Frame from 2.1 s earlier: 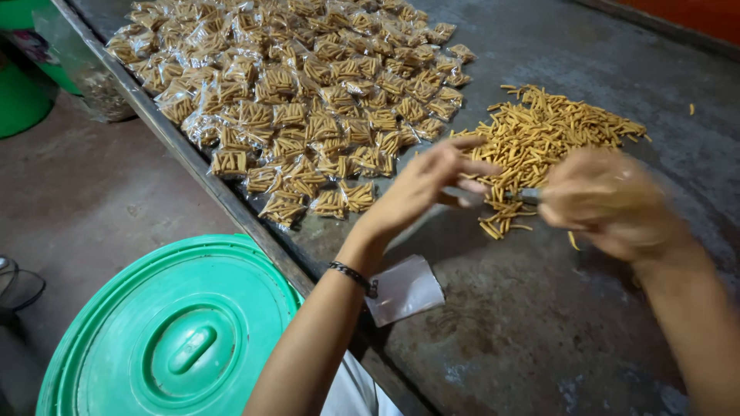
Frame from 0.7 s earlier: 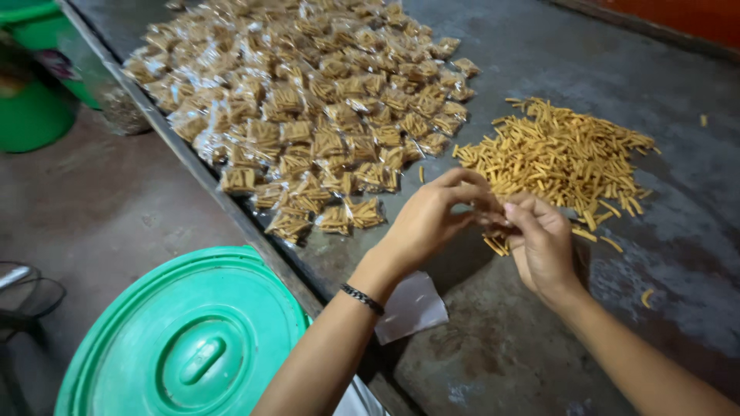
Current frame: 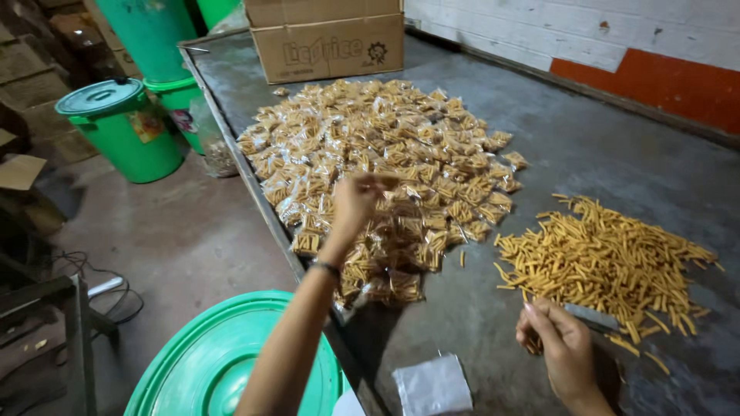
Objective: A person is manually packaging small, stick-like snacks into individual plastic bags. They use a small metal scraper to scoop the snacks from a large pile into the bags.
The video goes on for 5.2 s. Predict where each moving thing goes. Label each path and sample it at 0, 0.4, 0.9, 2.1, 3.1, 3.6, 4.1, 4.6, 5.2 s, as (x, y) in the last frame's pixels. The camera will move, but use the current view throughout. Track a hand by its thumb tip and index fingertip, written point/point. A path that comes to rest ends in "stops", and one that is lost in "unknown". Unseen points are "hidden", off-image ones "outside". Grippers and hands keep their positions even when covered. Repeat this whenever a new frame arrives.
small metal scraper: (591, 315) (591, 315) (591, 315) (579, 311) (573, 279) (555, 275) (547, 275) (560, 250) (533, 274)
small clear plastic snack bag: (382, 184) (332, 161) hidden hidden hidden hidden hidden hidden hidden
small clear plastic snack bag: hidden hidden hidden (476, 317) (507, 280) (525, 299) (524, 301) (529, 304) (540, 318)
left hand: (379, 185)/(391, 183) (332, 158)/(324, 166) (317, 156)/(311, 177) (476, 320)/(476, 324) (502, 270)/(502, 273) (520, 290)/(521, 288) (522, 293)/(524, 291) (531, 320)/(528, 310) (545, 339)/(543, 327)
right hand: (531, 307)/(528, 333) (527, 310)/(524, 339) (531, 313)/(525, 333) (602, 324)/(605, 324) (593, 288)/(593, 286) (576, 295)/(575, 292) (570, 299)/(569, 295) (612, 282)/(598, 276) (553, 303)/(550, 298)

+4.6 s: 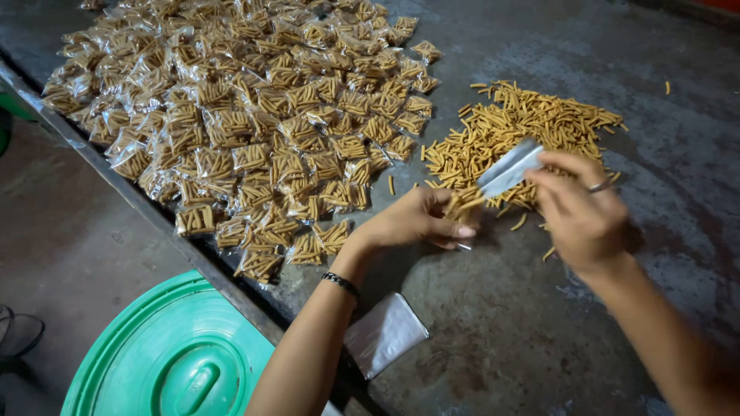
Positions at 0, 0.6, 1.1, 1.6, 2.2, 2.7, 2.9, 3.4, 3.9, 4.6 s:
small metal scraper: (509, 169) (483, 219) stops
small clear plastic snack bag: (465, 218) (476, 226) (484, 228) (480, 231) (476, 229) (490, 226) (487, 240) (487, 189) (494, 192) (476, 215)
left hand: (470, 235)/(465, 224) (484, 247)/(480, 233) (480, 240)/(480, 230) (481, 242)/(470, 239) (484, 248)/(485, 246) (476, 218)/(494, 202) (482, 232)/(483, 229) (476, 188)/(461, 197) (480, 199)/(476, 169) (466, 199)/(481, 200)
right hand: (545, 173)/(532, 172) (487, 209)/(484, 203) (535, 172)/(516, 164) (528, 182)/(519, 173) (487, 217)/(486, 217) (502, 226)/(504, 227) (494, 213)/(493, 220) (499, 200)/(511, 205) (511, 201)/(520, 214) (496, 222)/(480, 211)

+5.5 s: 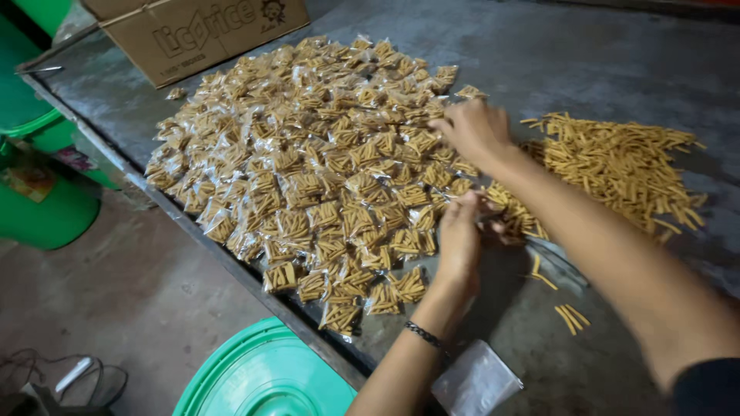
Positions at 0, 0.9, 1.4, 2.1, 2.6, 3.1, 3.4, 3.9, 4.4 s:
small metal scraper: (557, 262) (608, 301) (645, 384) (601, 264) (602, 277) (610, 264) (641, 242) (626, 243) (621, 240)
small clear plastic snack bag: hidden hidden hidden hidden (462, 346) (493, 275) (536, 260) (520, 266) (520, 270)
pile of loose yellow snack sticks: (601, 173) (613, 182) (616, 199) (609, 184) stops
left hand: (473, 192)/(484, 197) (566, 225)/(521, 172) (555, 266)/(516, 217) (461, 375)/(443, 345) (465, 356)/(457, 324) (499, 272)/(493, 269) (532, 247)/(525, 259) (523, 258)/(520, 254) (526, 261)/(525, 259)
right hand: (430, 125)/(449, 131) (615, 302)/(627, 304) (653, 375)/(661, 387) (595, 256)/(596, 261) (588, 261)/(591, 267) (605, 248)/(605, 248) (626, 239)/(632, 236) (624, 236)/(630, 232) (617, 236)/(621, 232)

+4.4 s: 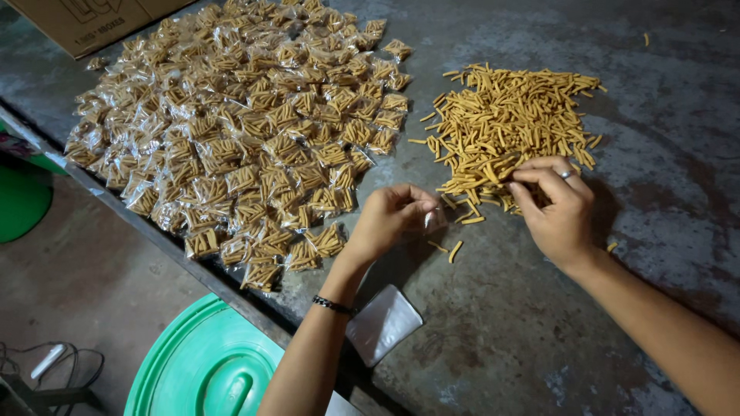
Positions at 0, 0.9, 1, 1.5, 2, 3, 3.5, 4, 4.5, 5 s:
small metal scraper: (493, 180) (489, 182) (489, 183) (491, 183) (479, 198) (471, 197) (471, 208) (509, 176) (484, 201) (488, 191)
small clear plastic snack bag: (431, 220) (434, 224) (435, 225) (440, 230) (443, 233) (438, 213) (455, 234) (453, 242) (462, 240) (459, 241)
left hand: (435, 210)/(436, 208) (433, 201)/(431, 208) (434, 201)/(438, 210) (447, 225)/(437, 222) (446, 217)/(442, 215) (433, 201)/(431, 216) (454, 264)/(469, 212) (457, 255)/(470, 246) (468, 246)/(472, 238) (472, 257)/(478, 243)
right hand: (512, 180)/(514, 175) (508, 182)/(508, 179) (508, 182)/(508, 178) (508, 182)/(510, 180) (501, 191)/(496, 189) (494, 196)/(491, 193) (484, 210)/(477, 214) (542, 162)/(527, 153) (496, 185)/(483, 185) (499, 188)/(491, 180)

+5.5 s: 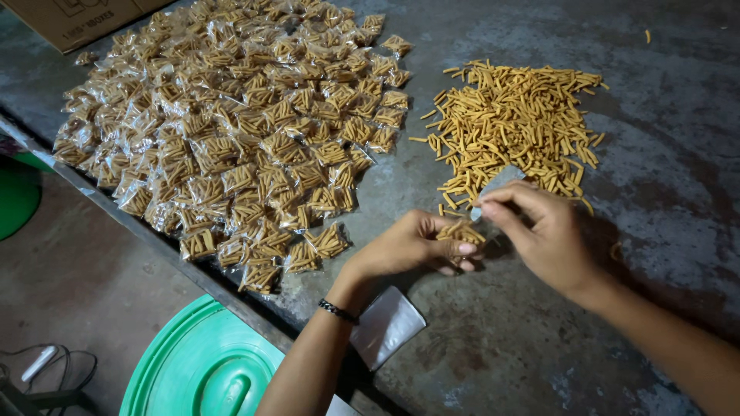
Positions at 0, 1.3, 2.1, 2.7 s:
small clear plastic snack bag: (461, 240) (460, 233) (478, 205) (466, 212)
left hand: (480, 252)/(482, 252) (470, 255)/(481, 230) (467, 215)/(459, 218) (463, 217)/(462, 197)
right hand: (482, 205)/(475, 205) (472, 229)/(475, 228) (498, 207)/(505, 223) (486, 198)/(486, 214)

